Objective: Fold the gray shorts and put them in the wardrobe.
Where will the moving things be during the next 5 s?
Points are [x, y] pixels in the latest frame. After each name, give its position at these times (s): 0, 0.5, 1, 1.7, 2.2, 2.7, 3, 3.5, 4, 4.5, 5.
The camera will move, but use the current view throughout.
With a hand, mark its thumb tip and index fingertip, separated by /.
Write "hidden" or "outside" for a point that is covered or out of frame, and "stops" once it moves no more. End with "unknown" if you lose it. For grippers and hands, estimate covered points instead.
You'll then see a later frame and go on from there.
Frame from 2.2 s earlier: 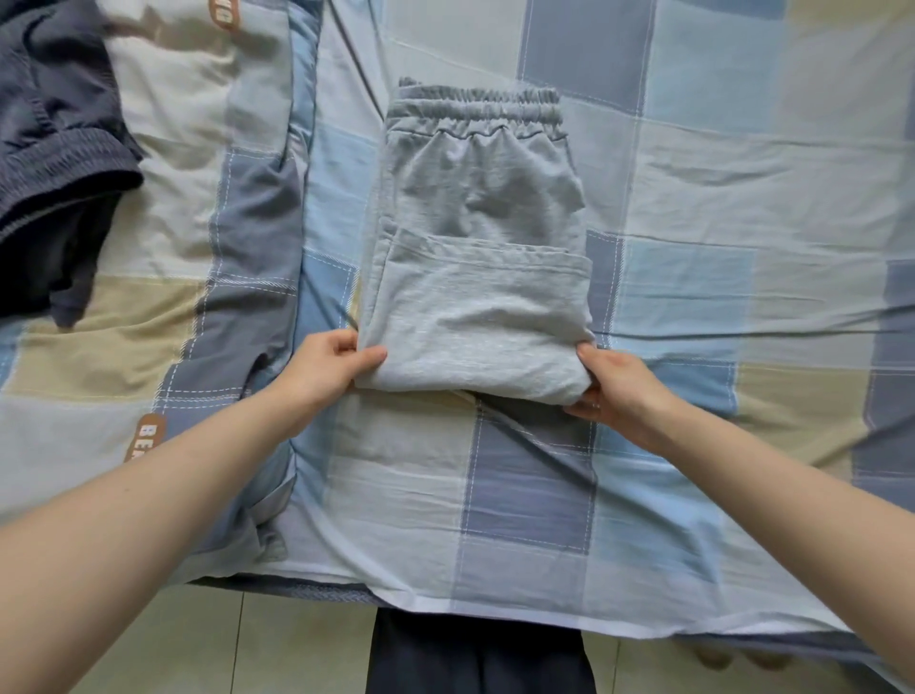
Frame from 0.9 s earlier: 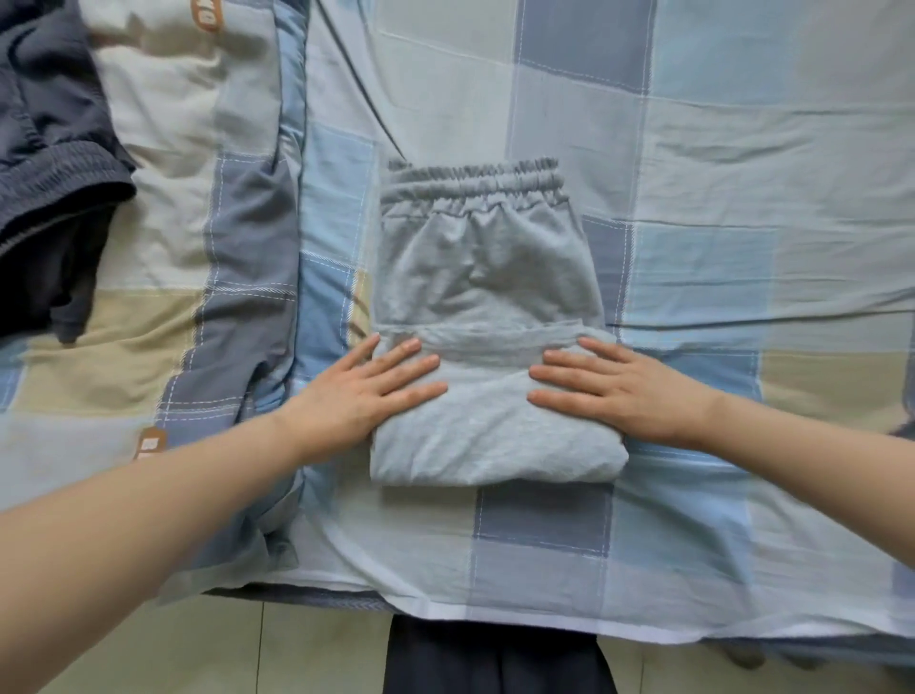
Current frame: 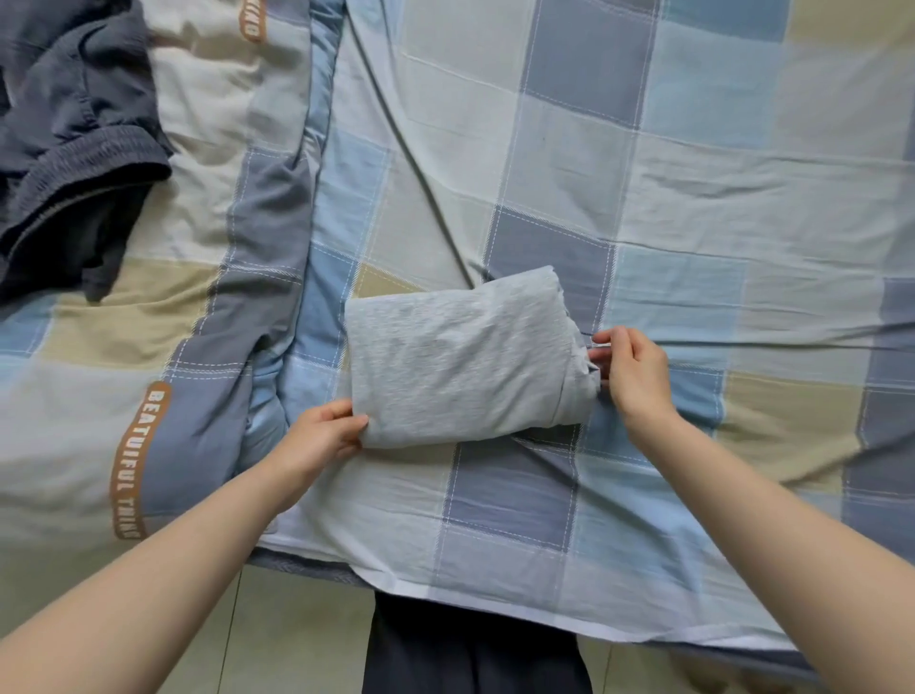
light gray shorts: [465, 363] [459, 360] [510, 412] hidden hidden hidden hidden hidden hidden hidden hidden
left hand: [366, 413]/[380, 411] [374, 342]/[370, 352] [397, 358]/[412, 386] unknown
right hand: [615, 329]/[592, 337] [543, 327]/[552, 340] [620, 379]/[600, 407] unknown

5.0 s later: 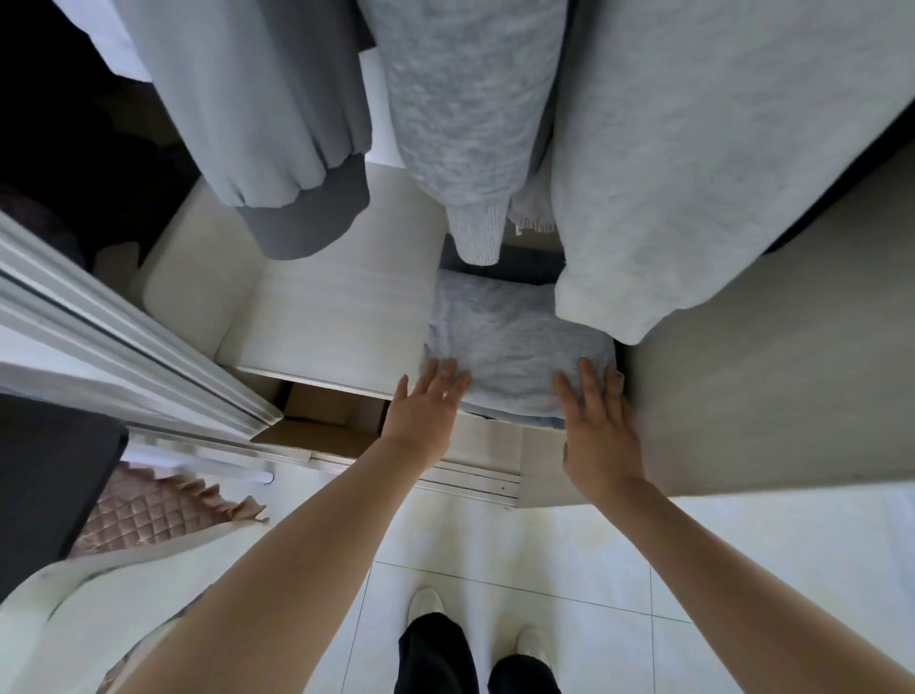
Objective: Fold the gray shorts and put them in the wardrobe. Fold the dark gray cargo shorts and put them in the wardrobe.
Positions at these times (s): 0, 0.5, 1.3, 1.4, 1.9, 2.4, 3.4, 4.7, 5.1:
light gray shorts: [515, 345] [546, 373] hidden hidden hidden hidden hidden hidden hidden
left hand: [432, 418]/[463, 363] [408, 534]/[403, 492] outside unknown
right hand: [578, 432]/[564, 373] [561, 517]/[540, 458] outside unknown

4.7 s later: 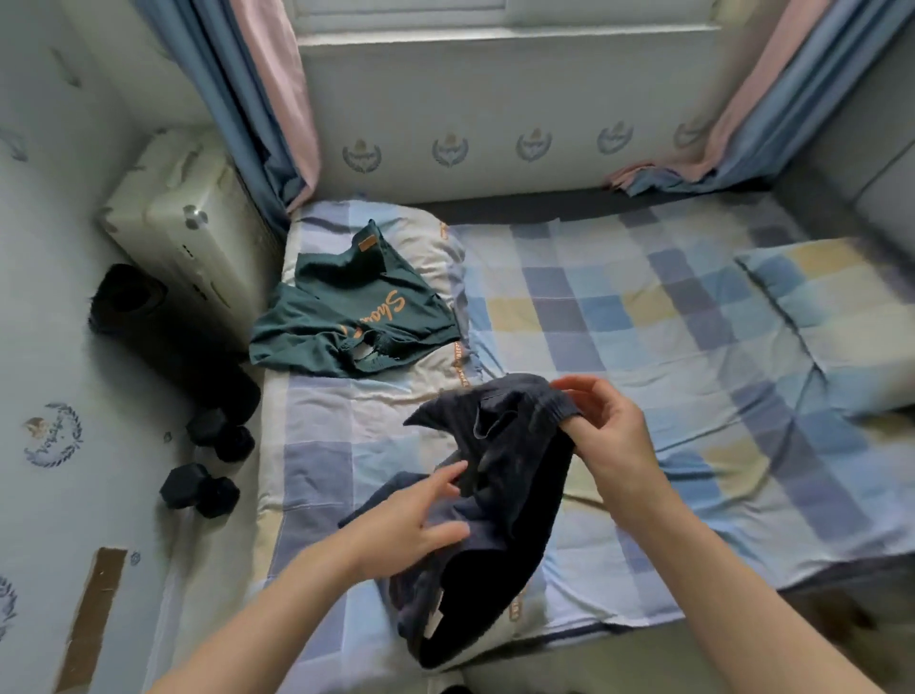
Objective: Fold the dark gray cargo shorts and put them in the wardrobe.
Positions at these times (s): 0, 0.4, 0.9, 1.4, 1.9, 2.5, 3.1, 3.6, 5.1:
dark gray cargo shorts: [479, 508] [682, 573] outside outside outside [899, 437] [887, 493] [702, 497] [648, 450]
left hand: [469, 525]/[473, 462] [795, 544]/[760, 511] outside outside [836, 384]/[862, 341] [759, 395]/[760, 396] [748, 422]/[738, 429] [596, 449]/[595, 444] [584, 540]/[556, 523]
right hand: [547, 410]/[550, 389] [817, 517]/[852, 510] outside outside outside outside outside [736, 402]/[737, 404] [748, 476]/[737, 458]

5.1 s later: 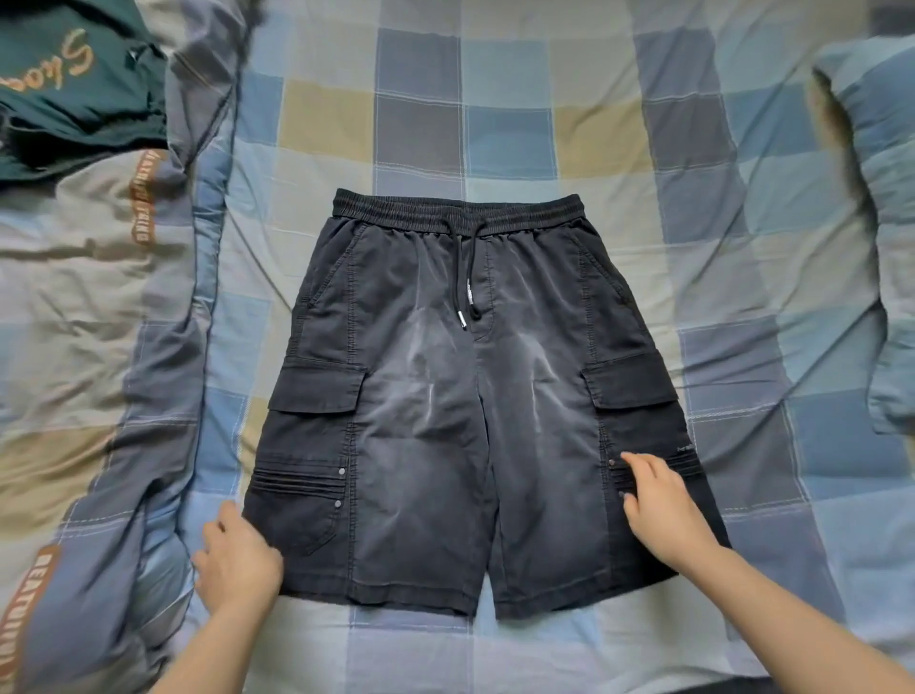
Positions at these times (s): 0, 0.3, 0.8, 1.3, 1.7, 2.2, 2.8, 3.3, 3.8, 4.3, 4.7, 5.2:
dark gray cargo shorts: [479, 408] [473, 403] [467, 402] [418, 402] [410, 405] [385, 408] [368, 410] [383, 403] [392, 394] [386, 388] [384, 389] [379, 390]
left hand: [263, 562]/[229, 522] [449, 540]/[469, 473] [555, 527]/[552, 541] [489, 492]/[492, 488] [448, 495]/[456, 479] [283, 561]/[271, 566] [242, 562]/[243, 549] [269, 536]/[243, 548] [273, 454]/[269, 462] [282, 523]/[276, 496] [252, 525]/[244, 523] [461, 507]/[470, 431]
right hand: [629, 492]/[629, 453] [665, 486]/[711, 469] [638, 484]/[643, 452] [546, 381]/[522, 348] [522, 298]/[525, 273] [341, 295]/[335, 247] [325, 273]/[298, 224] [494, 450]/[486, 463] [509, 437]/[519, 441] [490, 512]/[479, 535] [489, 611]/[494, 627] [470, 430]/[474, 428]

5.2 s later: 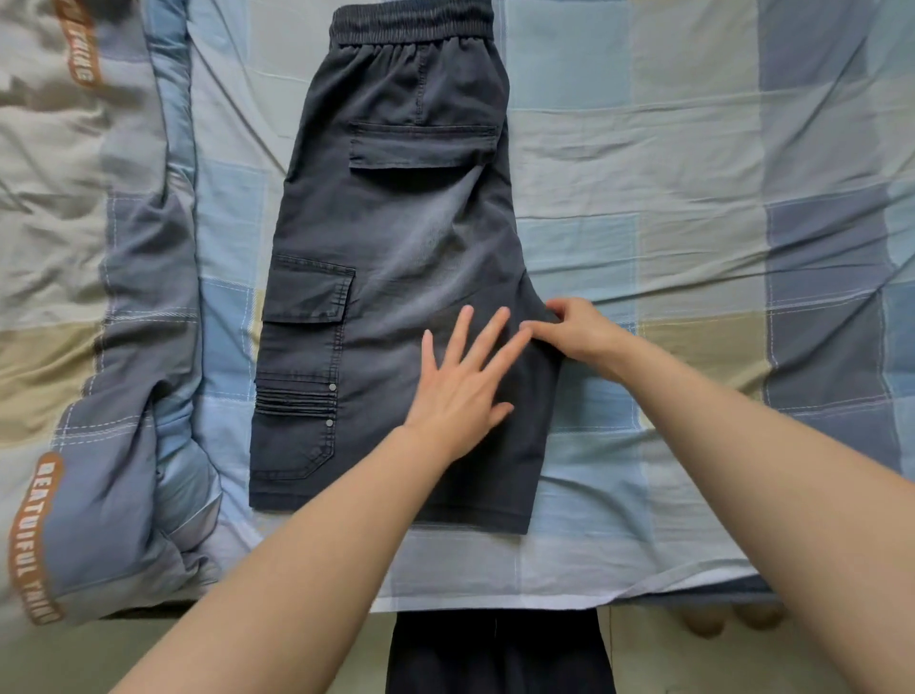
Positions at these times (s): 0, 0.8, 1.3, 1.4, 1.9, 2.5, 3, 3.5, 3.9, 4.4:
dark gray cargo shorts: [407, 279] [408, 284] [392, 287] [391, 287] [394, 279] [396, 288] [393, 255] [413, 269] [414, 261] [417, 257]
left hand: [509, 407]/[522, 323] [527, 479]/[539, 432] [505, 394]/[479, 398] [497, 405]/[479, 409] [397, 446]/[411, 442] [278, 413]/[339, 405] [312, 380]/[333, 388] [313, 369]/[318, 363] [252, 356]/[279, 302] [303, 345]/[361, 326]
right hand: [518, 324]/[521, 322] [538, 340]/[545, 325] [514, 366]/[469, 343] [519, 366]/[470, 342] [499, 422]/[462, 387] [496, 422]/[466, 405] [505, 393]/[485, 403] [540, 325]/[530, 344] [574, 297]/[563, 259] [545, 310]/[500, 308]

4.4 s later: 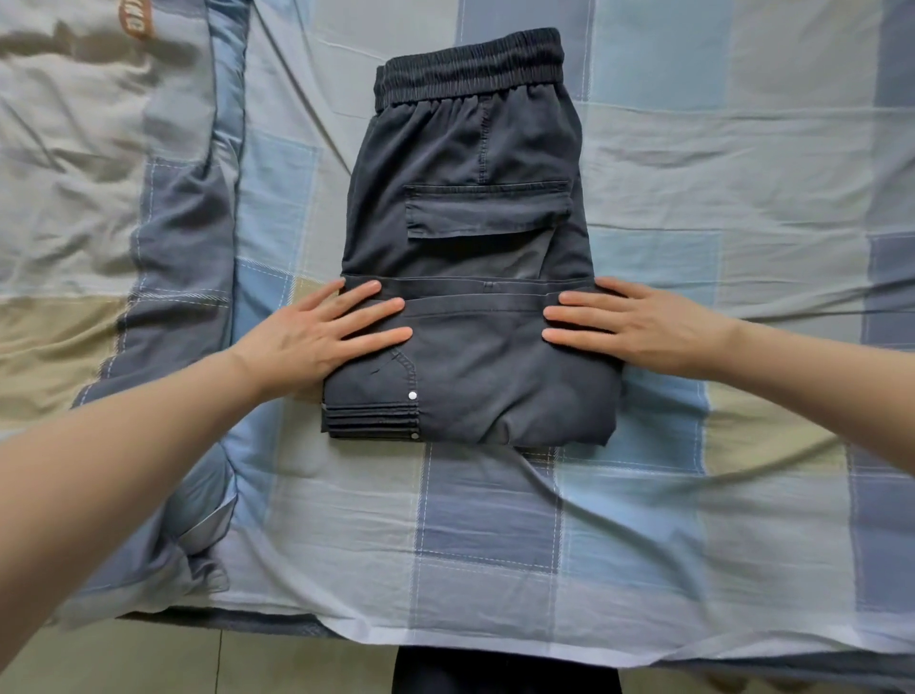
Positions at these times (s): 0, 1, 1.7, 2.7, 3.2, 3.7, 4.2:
dark gray cargo shorts: [472, 258] [475, 344] [473, 369] [475, 377] [481, 379] [507, 401] outside
left hand: [340, 342]/[405, 328] [297, 439]/[402, 415] [363, 343]/[325, 342] [364, 356]/[352, 368] [419, 398]/[363, 341] [422, 395]/[387, 355] unknown
right hand: [611, 331]/[558, 323] [638, 445]/[564, 425] [578, 314]/[620, 300] [572, 324]/[568, 350] [515, 413]/[540, 339] [578, 398]/[590, 349] unknown

